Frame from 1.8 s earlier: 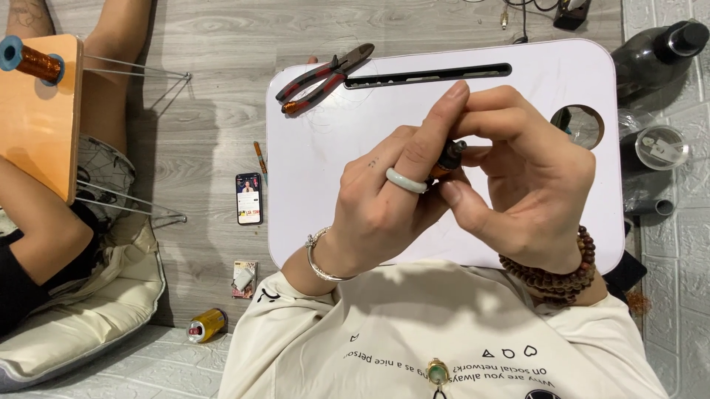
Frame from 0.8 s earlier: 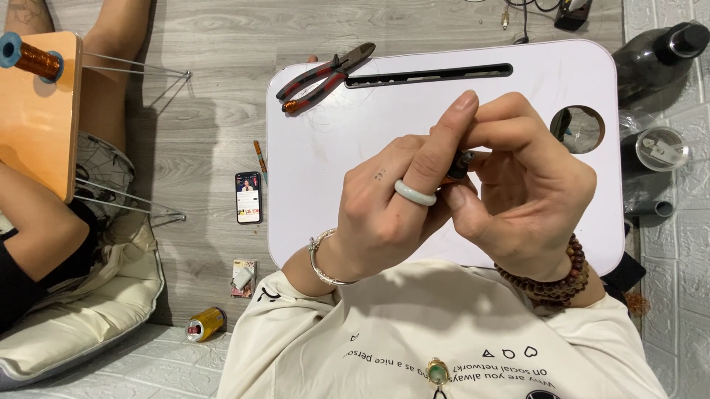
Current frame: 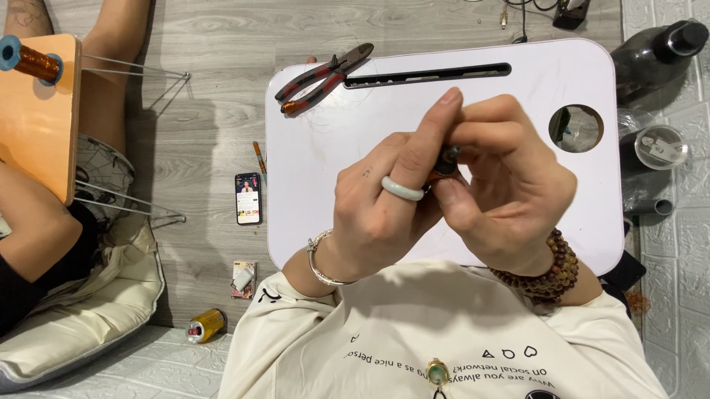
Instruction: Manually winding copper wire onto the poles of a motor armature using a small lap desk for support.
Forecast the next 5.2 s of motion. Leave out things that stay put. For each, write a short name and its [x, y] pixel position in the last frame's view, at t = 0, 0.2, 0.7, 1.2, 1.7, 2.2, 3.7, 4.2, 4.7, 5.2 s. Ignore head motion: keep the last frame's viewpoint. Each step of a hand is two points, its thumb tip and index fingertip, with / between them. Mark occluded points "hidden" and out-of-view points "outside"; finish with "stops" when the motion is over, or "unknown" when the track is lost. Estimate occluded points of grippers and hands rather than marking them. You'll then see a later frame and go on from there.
motor armature with copper winding: [442, 166] [442, 166] [440, 168] [442, 168] [443, 177] [445, 180] [440, 184] stops
left hand: [454, 157]/[448, 100] [461, 153]/[446, 103] [459, 155]/[446, 105] [464, 151]/[454, 108] [455, 156]/[454, 121] [463, 158]/[458, 127] stops
right hand: [444, 184]/[447, 139] [447, 189]/[445, 138] [446, 189]/[443, 148] [438, 202]/[443, 143] [442, 207]/[435, 141] [447, 208]/[433, 148] [437, 208]/[431, 148] [439, 209]/[434, 149] [432, 211]/[438, 155] [433, 203]/[439, 159]

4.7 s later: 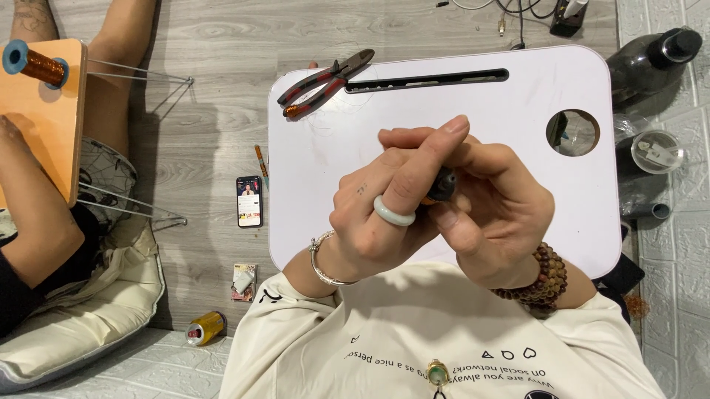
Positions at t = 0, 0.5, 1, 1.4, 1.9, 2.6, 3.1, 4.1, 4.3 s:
motor armature with copper winding: [439, 187] [441, 187] [443, 189] [438, 185] [435, 186] [415, 190] [411, 194] [432, 184] [442, 176]
left hand: [461, 171]/[458, 136] [461, 172]/[460, 132] [471, 176]/[463, 136] [460, 169]/[456, 129] [458, 172]/[453, 130] [468, 192]/[445, 127] [457, 210]/[473, 134] [446, 209]/[450, 156] [452, 201]/[463, 146]
right hand: [435, 214]/[441, 159] [436, 206]/[443, 162] [448, 214]/[457, 177] [442, 208]/[442, 159] [441, 212]/[445, 165] [472, 199]/[454, 154] [465, 207]/[472, 188] [463, 184]/[475, 176] [468, 184]/[479, 173]

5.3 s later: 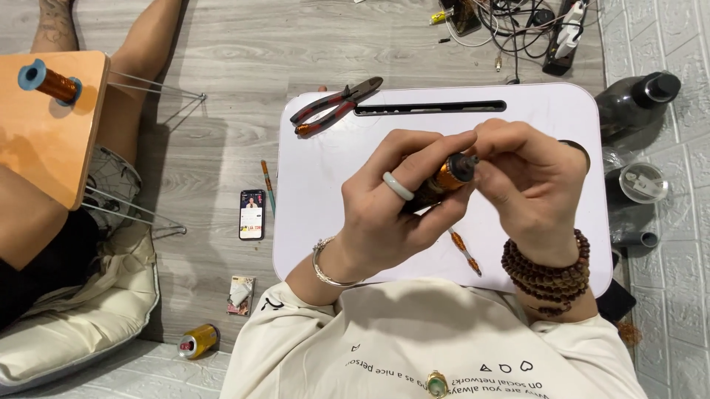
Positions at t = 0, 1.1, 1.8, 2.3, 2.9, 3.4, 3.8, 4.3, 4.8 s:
motor armature with copper winding: [439, 182] [452, 178] [455, 178] [457, 177] [458, 180] [459, 179] [455, 183] [462, 184] [434, 174]
left hand: [466, 191]/[465, 140] [468, 167]/[463, 136] [461, 163]/[465, 137] [460, 159]/[468, 140] [460, 161]/[471, 143] [459, 160]/[473, 147] [458, 158]/[464, 145] [463, 164]/[469, 144] [471, 180]/[458, 130]
right hand: [469, 170]/[477, 156] [459, 196]/[464, 119] [459, 194]/[464, 119] [463, 186]/[470, 123] [462, 195]/[466, 129] [460, 196]/[469, 131] [459, 204]/[460, 132] [457, 202]/[460, 128] [476, 182]/[472, 112]

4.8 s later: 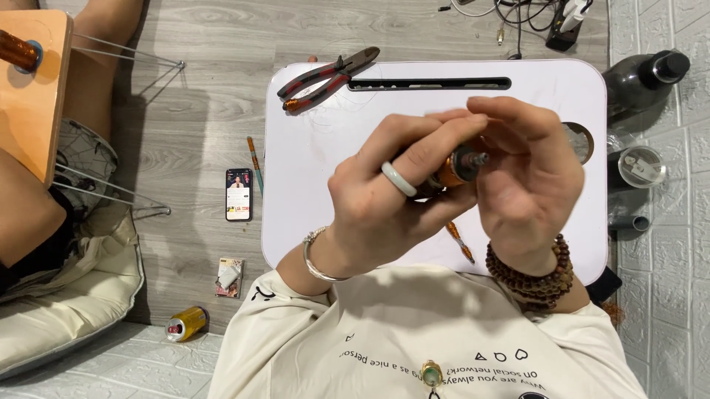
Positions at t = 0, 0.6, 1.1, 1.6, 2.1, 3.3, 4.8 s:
motor armature with copper winding: [444, 173] [420, 181] [435, 192] [447, 183] [454, 191] [437, 194] [457, 192]
left hand: [482, 180]/[476, 126] [459, 212]/[479, 137] [453, 230]/[483, 150] [457, 208]/[486, 141] [447, 210]/[495, 148] [451, 210]/[487, 157] [451, 198]/[478, 153]
right hand: [487, 181]/[489, 105] [470, 190]/[481, 177] [472, 199]/[483, 184] [471, 196]/[487, 179] [471, 203]/[490, 189] [482, 201]/[500, 187] [467, 210]/[489, 199]

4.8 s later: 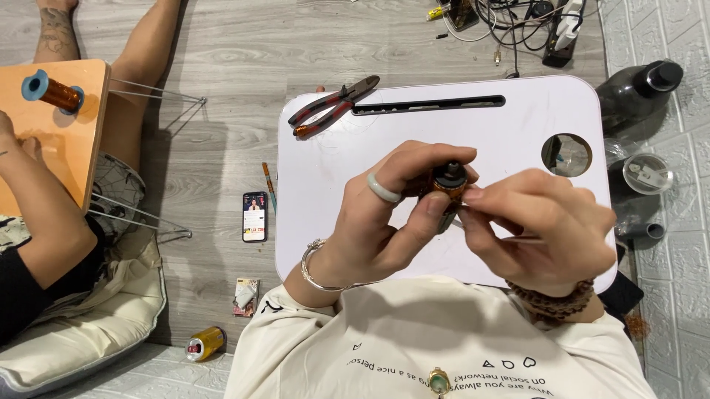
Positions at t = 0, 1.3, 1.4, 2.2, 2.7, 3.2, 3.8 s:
motor armature with copper winding: [446, 191] [448, 204] [449, 207] [446, 213] [440, 213] [439, 222] [434, 220]
left hand: [442, 198]/[461, 154] [456, 211]/[463, 177] [460, 219]/[466, 182] [446, 214]/[463, 180] [435, 222]/[477, 167] [436, 240]/[463, 202] [434, 234]/[437, 197]
right hand: [462, 212]/[481, 200] [455, 225]/[476, 213] [458, 224]/[481, 214] [462, 224]/[466, 227] [459, 224]/[464, 227] [462, 224]/[476, 228] [458, 229]/[462, 229]

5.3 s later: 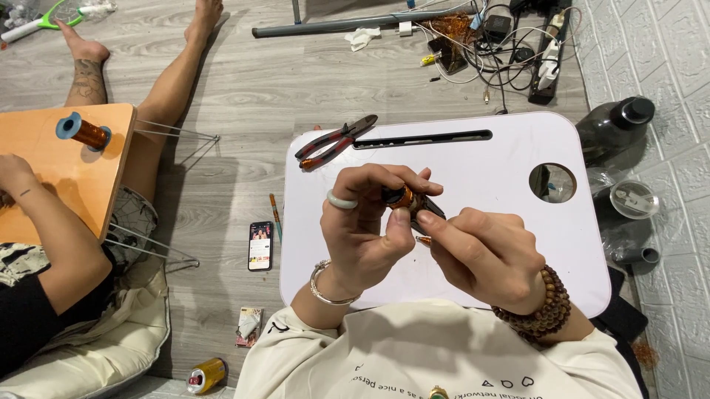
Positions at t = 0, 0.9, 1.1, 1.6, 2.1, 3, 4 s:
motor armature with copper winding: [415, 206] [399, 204] [392, 203] [384, 200] [385, 195] [400, 171] [430, 171]
left hand: [407, 219]/[394, 186] [385, 205]/[362, 177] [367, 204]/[342, 178] [356, 199]/[326, 176] [356, 192]/[327, 167] [366, 178]/[338, 156] [397, 189]/[384, 172]
right hand: [432, 228]/[425, 220] [422, 232]/[424, 220] [424, 232]/[422, 226] [400, 237]/[422, 222] [406, 223]/[426, 215] [419, 189]/[443, 156] [445, 172]/[462, 153]

